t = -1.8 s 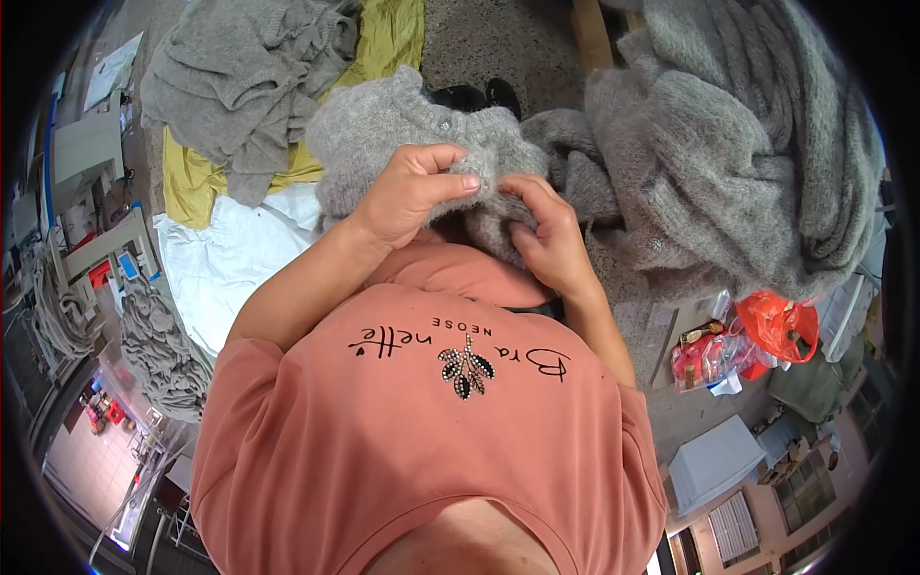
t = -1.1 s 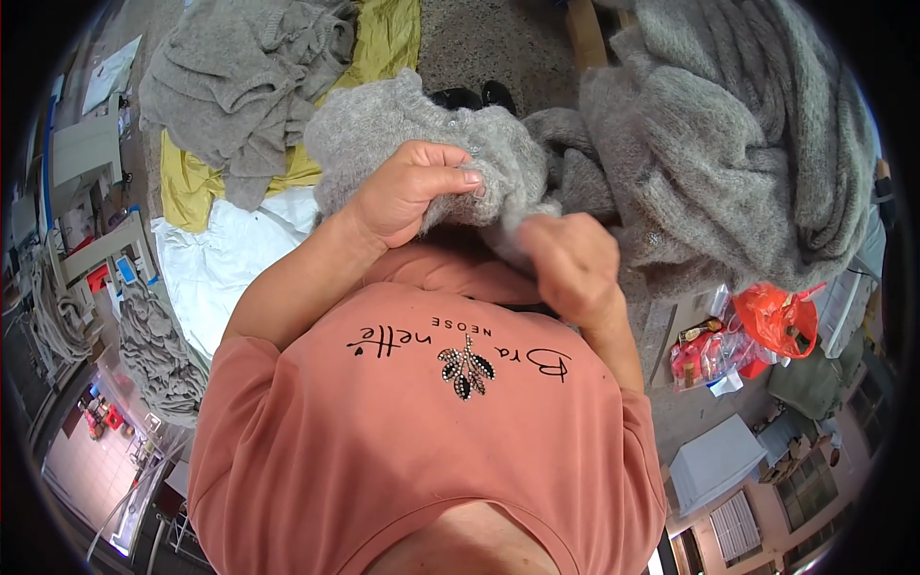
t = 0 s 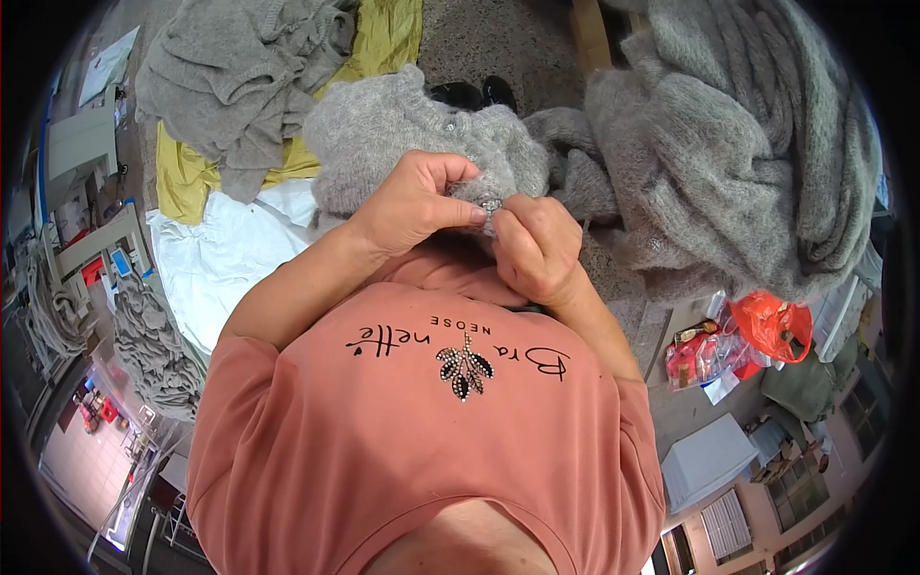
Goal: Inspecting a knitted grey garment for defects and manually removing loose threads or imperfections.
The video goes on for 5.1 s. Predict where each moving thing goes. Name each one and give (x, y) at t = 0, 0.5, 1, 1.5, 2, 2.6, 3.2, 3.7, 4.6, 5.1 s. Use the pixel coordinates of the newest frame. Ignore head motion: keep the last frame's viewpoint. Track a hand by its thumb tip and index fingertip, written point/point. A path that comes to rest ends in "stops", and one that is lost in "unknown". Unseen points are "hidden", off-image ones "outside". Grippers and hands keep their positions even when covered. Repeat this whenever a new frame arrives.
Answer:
grey knitted cardigan: (424, 137) (421, 134) (416, 133) (415, 131) (418, 136) (423, 146) (427, 147) (444, 139) (455, 177) (313, 90)
left hand: (483, 210)/(488, 197) (476, 199)/(479, 191) (473, 197)/(476, 184) (474, 196)/(476, 176) (479, 198)/(480, 186) (472, 225)/(473, 218) (472, 241)/(488, 233) (496, 225)/(501, 222) (460, 143)/(454, 120) unknown
right hand: (508, 226)/(501, 214) (507, 207)/(499, 194) (497, 202)/(490, 175) (493, 202)/(496, 180) (492, 198)/(489, 185) (504, 243)/(504, 230) (504, 257)/(505, 233) (517, 249)/(524, 230) (511, 278)/(502, 260) (514, 229)/(503, 193)

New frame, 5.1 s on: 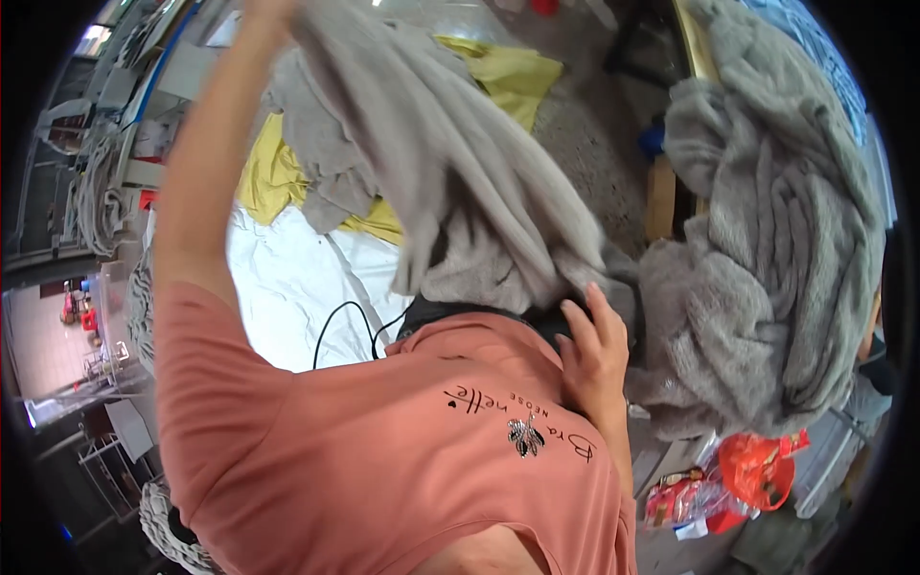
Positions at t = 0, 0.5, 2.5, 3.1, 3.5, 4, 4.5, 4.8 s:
grey knitted cardigan: (453, 172) outside hidden hidden hidden hidden hidden hidden
grey knitted cardigan: hidden hidden (722, 315) (719, 250) (692, 270) (616, 326) (597, 317) (561, 259)
left hand: outside outside (531, 415)/(540, 377) (555, 302)/(532, 282) (468, 385)/(443, 361) (141, 128)/(153, 119) (547, 323)/(568, 314) (546, 279)/(570, 272)
right hand: (569, 342)/(573, 312) (557, 343)/(559, 325) (707, 329)/(738, 315) (565, 328)/(572, 320) (581, 269)/(572, 250) (747, 397)/(770, 423) (603, 457)/(679, 373) (602, 346)/(603, 330)

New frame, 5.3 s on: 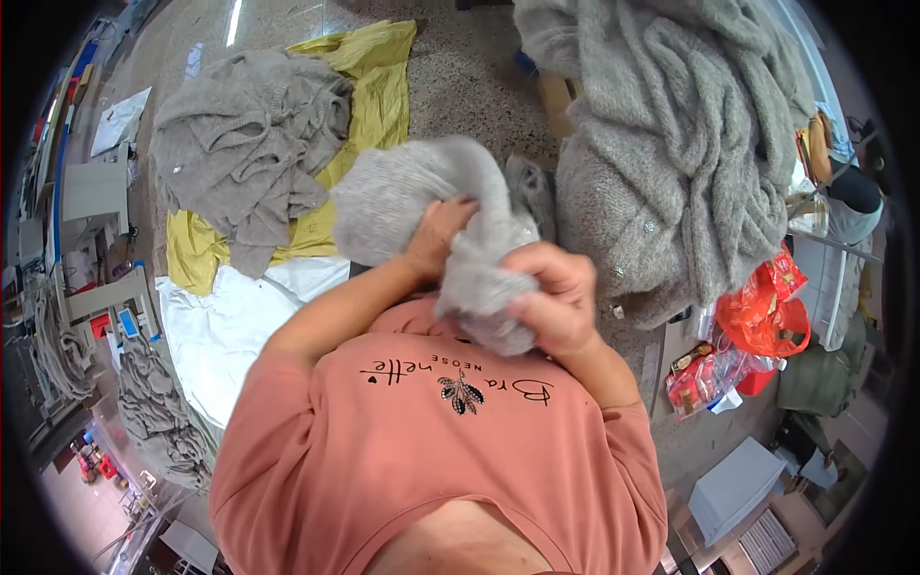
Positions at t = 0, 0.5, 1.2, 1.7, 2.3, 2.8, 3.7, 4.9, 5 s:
grey knitted cardigan: (438, 208) (235, 300) (426, 226) (429, 221) (430, 225) (430, 221) (446, 209) (414, 200) (413, 201)
left hand: (459, 249)/(475, 203) (256, 257)/(256, 227) (497, 293)/(528, 221) (513, 270)/(521, 269) (525, 281)/(528, 280) (514, 261)/(512, 260) (370, 117)/(379, 103) (501, 236)/(507, 233) (497, 237)/(503, 235)
right hand: (512, 306)/(499, 285) (395, 439)/(363, 415) (567, 275)/(567, 267) (561, 280)/(576, 243) (545, 257)/(535, 256) (540, 257)/(537, 265) (569, 279)/(577, 267) (526, 246)/(526, 236) (520, 247)/(520, 233)

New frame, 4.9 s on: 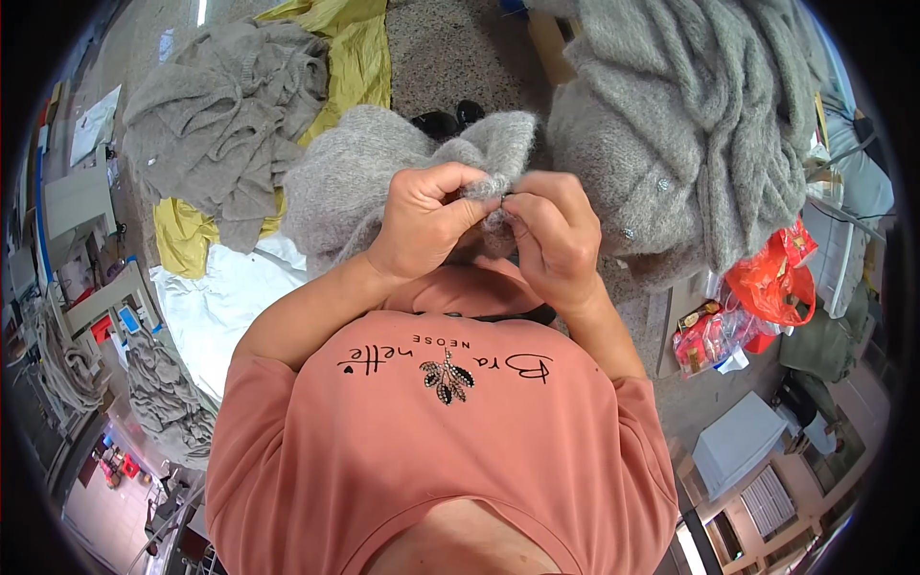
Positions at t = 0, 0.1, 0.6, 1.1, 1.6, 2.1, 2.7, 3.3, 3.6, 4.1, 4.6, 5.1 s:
grey knitted cardigan: (388, 165) (387, 166) (393, 165) (400, 171) (397, 164) (427, 182) (417, 194) (385, 167) (383, 163) (387, 171) (390, 170) (429, 189)
left hand: (493, 199)/(500, 196) (488, 200)/(495, 198) (477, 202)/(484, 197) (479, 224)/(493, 215) (465, 215)/(498, 198) (454, 188)/(462, 173) (395, 189)/(396, 190) (464, 227)/(463, 218) (465, 219)/(464, 215) (473, 239)/(477, 229) (469, 233)/(477, 229) (395, 148)/(404, 130)
right hand: (522, 210)/(522, 200) (515, 211)/(515, 196) (506, 214)/(505, 198) (516, 229)/(517, 218) (550, 231)/(546, 215) (571, 199)/(583, 185) (538, 229)/(540, 221) (496, 204)/(494, 208) (494, 194)/(492, 201) (486, 204)/(485, 209) (478, 209)/(480, 214) (510, 242)/(512, 233)

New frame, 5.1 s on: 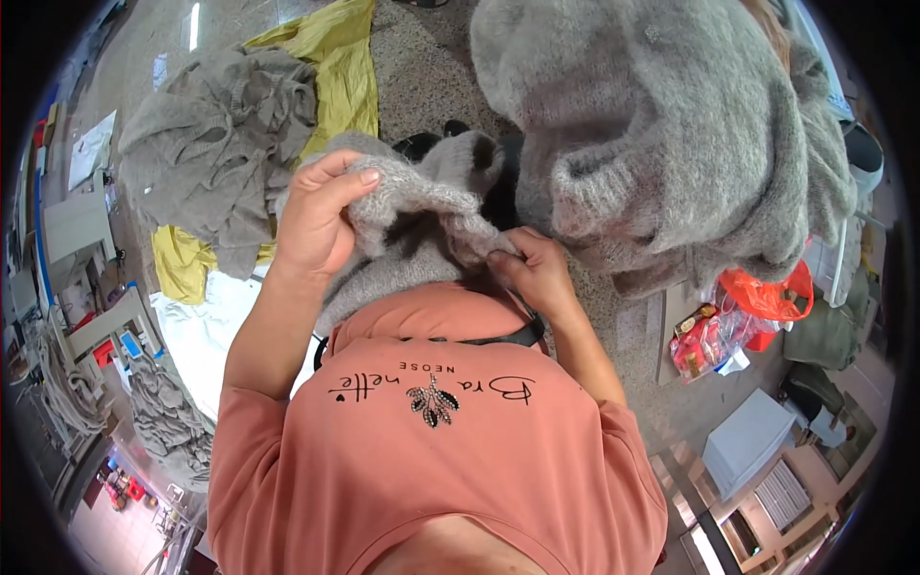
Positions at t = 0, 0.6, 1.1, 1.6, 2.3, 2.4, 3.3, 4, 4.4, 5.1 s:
grey knitted cardigan: (410, 216) (360, 187) (371, 188) (368, 177) (359, 191) (360, 192) (376, 200) (361, 198) (389, 214) (380, 212)
left hand: (372, 179)/(378, 161) (459, 228)/(463, 223) (452, 237)/(458, 235) (449, 234)/(451, 229) (446, 232)/(445, 229) (452, 227)/(451, 225) (405, 210)/(405, 206) (450, 241)/(444, 243) (384, 180)/(386, 178) (332, 176)/(341, 158)
right hand: (496, 262)/(497, 252) (467, 298)/(453, 278) (477, 253)/(472, 243) (476, 237)/(469, 230) (471, 245)/(470, 242) (480, 242)/(478, 237) (525, 207)/(519, 200) (459, 234)/(459, 232) (501, 233)/(510, 212) (456, 251)/(451, 243)

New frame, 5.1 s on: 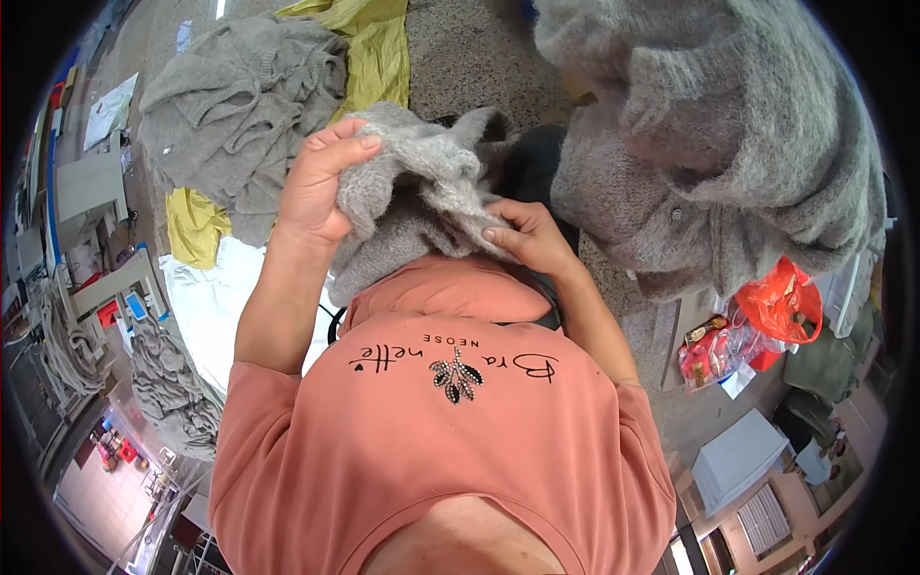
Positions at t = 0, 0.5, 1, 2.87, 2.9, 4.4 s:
grey knitted cardigan: (417, 187) (400, 169) stops
left hand: (375, 145)/(386, 128) (511, 200)/(512, 204) (492, 207)/(492, 215) (473, 221)/(473, 216) (473, 221)/(473, 216) (466, 209)/(462, 209)
right hand: (486, 234)/(481, 227) (512, 247)/(508, 235) (512, 235)/(510, 221) (502, 223)/(493, 204) (502, 220)/(494, 201) (501, 225)/(490, 208)

